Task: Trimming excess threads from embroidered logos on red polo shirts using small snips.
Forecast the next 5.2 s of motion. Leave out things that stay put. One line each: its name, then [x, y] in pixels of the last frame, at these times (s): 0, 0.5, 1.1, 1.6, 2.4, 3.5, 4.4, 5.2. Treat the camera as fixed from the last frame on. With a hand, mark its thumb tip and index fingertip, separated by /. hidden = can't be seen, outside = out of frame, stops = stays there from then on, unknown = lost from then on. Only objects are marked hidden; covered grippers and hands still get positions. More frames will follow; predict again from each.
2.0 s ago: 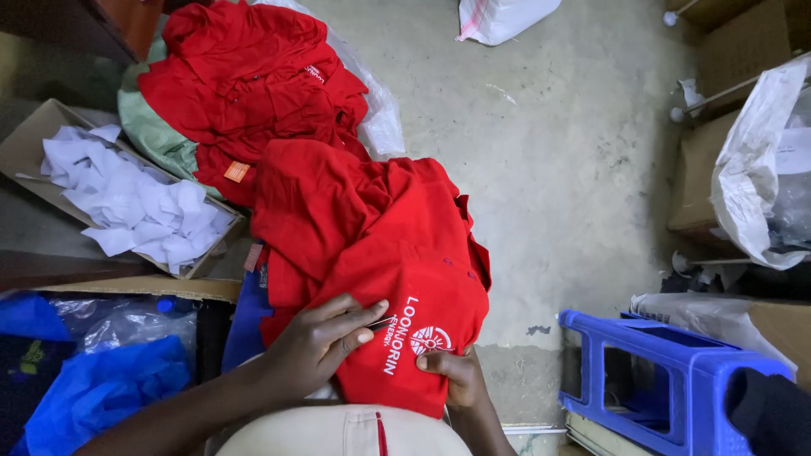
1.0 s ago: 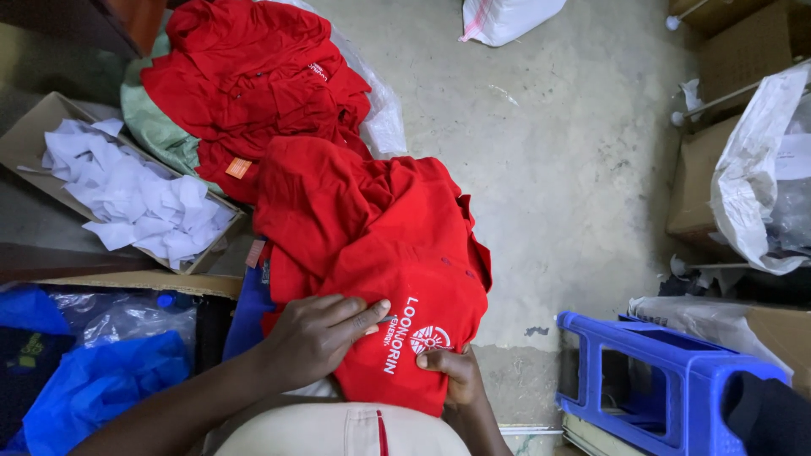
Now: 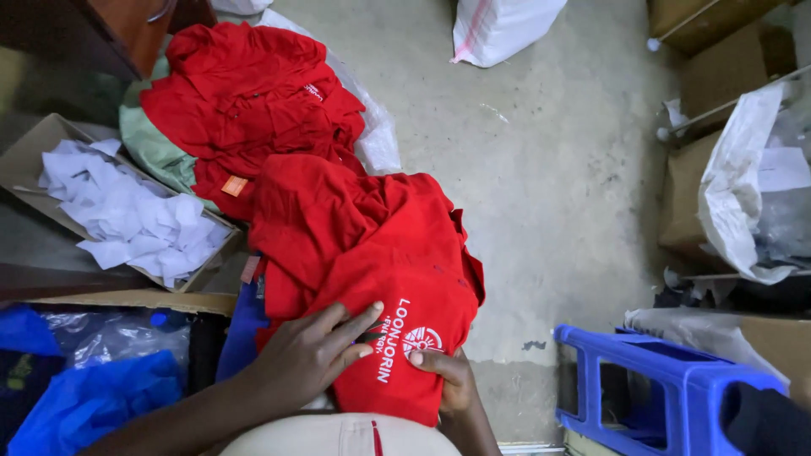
small purple thread snips: [366, 336] [366, 342] [368, 338] [351, 312] [325, 271] [400, 348] stops
red polo shirt with white logo: [384, 300] [385, 306] [385, 308] [384, 300] [376, 274] [388, 292] stops
left hand: [368, 353]/[377, 305] [362, 353]/[373, 317] [363, 348]/[376, 318] [373, 405]/[383, 331] [318, 261]/[339, 230] [398, 358]/[409, 321] stops
right hand: [410, 356]/[400, 316] [410, 361]/[407, 326] [409, 365]/[409, 332] [409, 357]/[404, 321] [422, 284]/[412, 273] [430, 320]/[433, 294] stops

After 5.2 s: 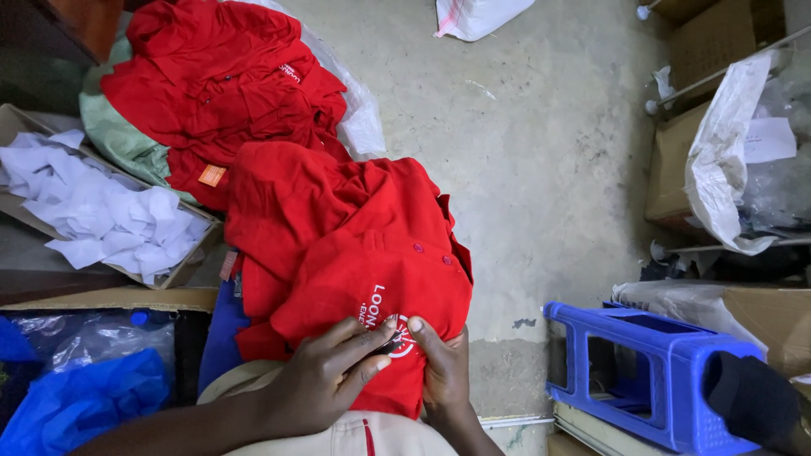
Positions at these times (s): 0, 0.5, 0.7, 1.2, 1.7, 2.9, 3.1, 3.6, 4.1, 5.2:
small purple thread snips: [384, 348] [386, 344] [387, 342] [386, 345] [335, 446] [366, 352] [366, 351] [366, 353] [368, 348] [372, 349]
left hand: [381, 359]/[395, 325] [377, 352]/[389, 323] [379, 354]/[390, 324] [376, 353]/[390, 323] outside [364, 360]/[379, 332] [365, 360]/[380, 331] [367, 362]/[379, 333] [351, 338]/[375, 335] [362, 352]/[377, 335]
right hand: [410, 319]/[416, 291] [412, 319]/[412, 293] [408, 319]/[410, 295] [410, 320]/[412, 293] [412, 315]/[408, 288] [391, 324]/[392, 293] [392, 325]/[391, 298] [388, 322]/[389, 298] [388, 323]/[393, 294] [390, 323]/[391, 301]

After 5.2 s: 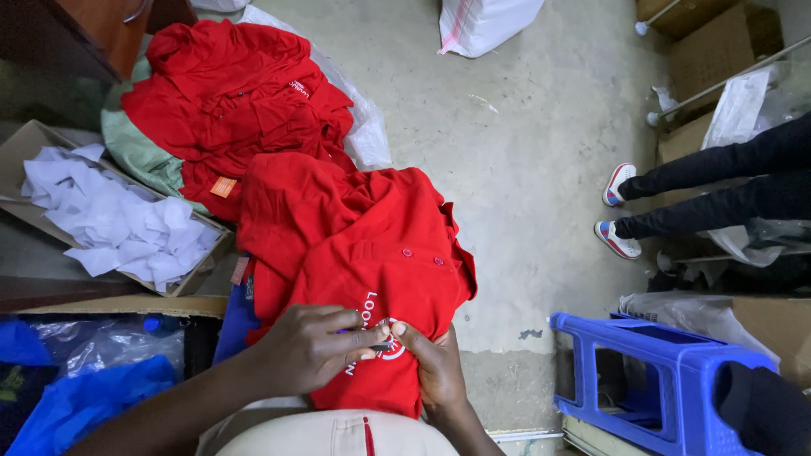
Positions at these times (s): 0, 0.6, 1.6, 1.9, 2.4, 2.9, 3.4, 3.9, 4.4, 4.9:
small purple thread snips: [378, 347] [377, 344] [344, 318] [367, 362] [339, 323] [300, 292] [250, 252] [286, 280] [316, 304] [319, 339]
red polo shirt with white logo: [371, 294] [372, 295] [369, 286] [379, 297] [382, 349] [385, 351] [402, 363] hidden hidden hidden
red polo shirt with white logo: [242, 117] [242, 117] [242, 117] [242, 117] [242, 117] [268, 186] [315, 259] [374, 418] [334, 324] [320, 371]
left hand: [368, 350]/[383, 334] [369, 345]/[385, 328] [362, 326]/[375, 298] [381, 381]/[402, 376] [352, 328]/[371, 338] [348, 178]/[337, 184] [260, 227]/[281, 230] outside/[364, 453] [342, 317]/[323, 275] [333, 324]/[350, 321]
right hand: [395, 322]/[396, 302] [395, 323]/[395, 297] [396, 314]/[395, 284] [406, 299]/[401, 286] [377, 369]/[388, 329] [355, 383]/[362, 362] [402, 337]/[387, 338] [459, 320]/[454, 300] [479, 296]/[478, 280] [382, 317]/[377, 301]

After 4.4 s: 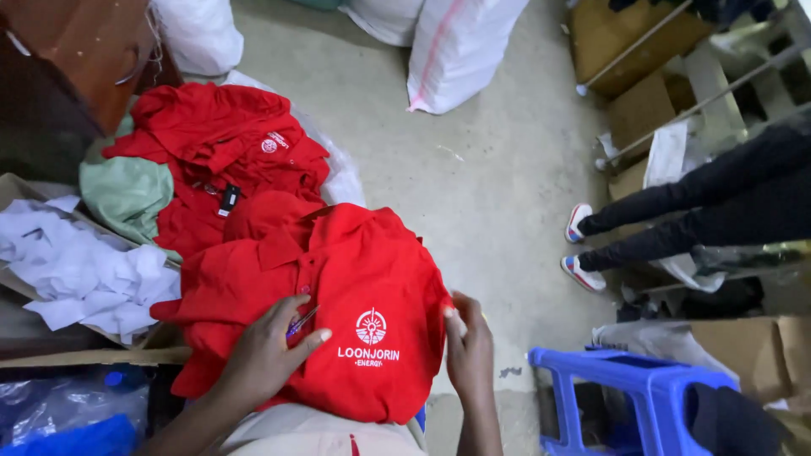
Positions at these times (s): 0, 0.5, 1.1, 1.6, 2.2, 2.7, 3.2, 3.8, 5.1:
small purple thread snips: [300, 323] [306, 345] [314, 323] [350, 369] [345, 355] [351, 358] [357, 356] [357, 348] [359, 364]
red polo shirt with white logo: [323, 310] [314, 324] [326, 344] [346, 336] [345, 325] stops
left hand: [325, 333]/[306, 298] [318, 333]/[334, 325] [290, 303]/[339, 294] [354, 383]/[379, 335] [359, 369]/[362, 332] [357, 367]/[363, 332] [357, 360]/[357, 334] [348, 357]/[354, 331] [351, 374]/[360, 340]
right hand: [450, 308]/[449, 296] [363, 324]/[358, 311] [361, 380]/[352, 353] [394, 365]/[390, 317] [385, 370]/[378, 335] [386, 373]/[377, 341] [387, 376]/[375, 360] [385, 374]/[372, 346] [402, 343]/[377, 330]

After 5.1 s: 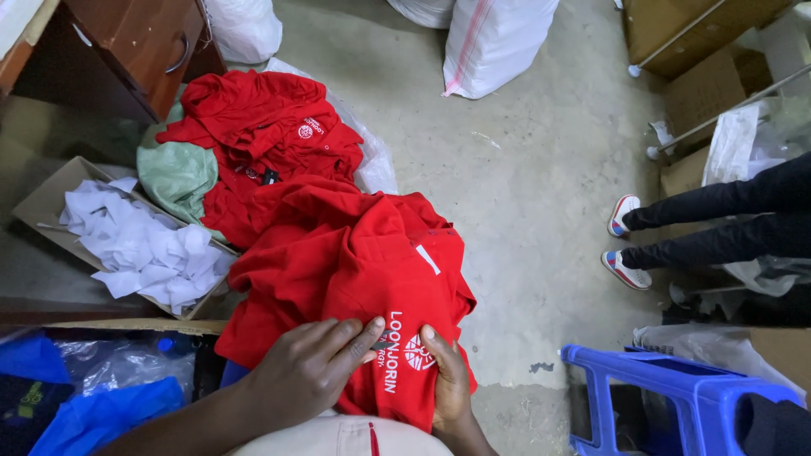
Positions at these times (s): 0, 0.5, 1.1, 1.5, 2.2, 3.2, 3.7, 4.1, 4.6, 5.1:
right hand: [424, 326]/[400, 313] [420, 332]/[401, 326] [419, 333]/[400, 328] [420, 333]/[399, 330] [421, 324]/[404, 319] [419, 326]/[400, 322] [422, 326]/[404, 324] [423, 332]/[407, 329] [417, 333]/[402, 330] [415, 334]/[399, 332]

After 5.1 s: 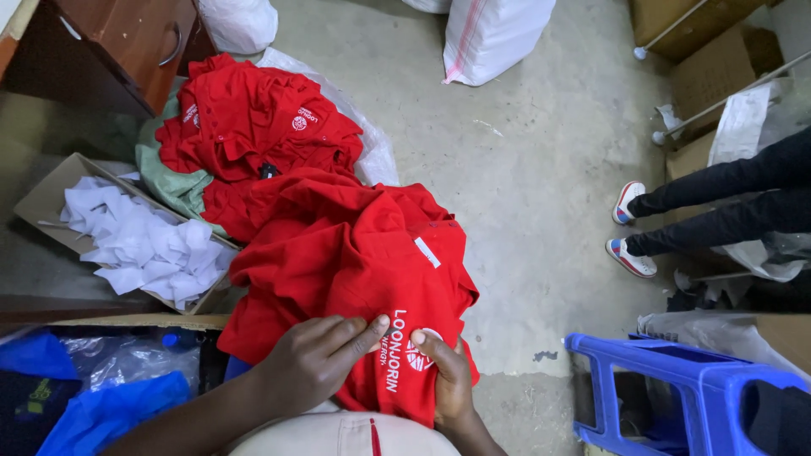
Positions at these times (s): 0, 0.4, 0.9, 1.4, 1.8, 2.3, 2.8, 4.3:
small purple thread snips: [383, 336] [382, 324] [382, 351] [383, 351] [386, 346] [385, 351] [383, 356] [386, 350]
left hand: [372, 344]/[385, 319] [375, 336]/[382, 309] [378, 361]/[384, 328] [381, 360]/[388, 328] [384, 354]/[389, 330] [384, 353]/[388, 328] [383, 365]/[386, 335] [381, 362]/[390, 332]
right hand: [415, 330]/[399, 328] [415, 331]/[399, 326] [430, 307]/[413, 312] [427, 310]/[412, 307] [427, 312]/[414, 315] [426, 312]/[410, 314] [429, 308]/[410, 315] [437, 321]/[422, 318]

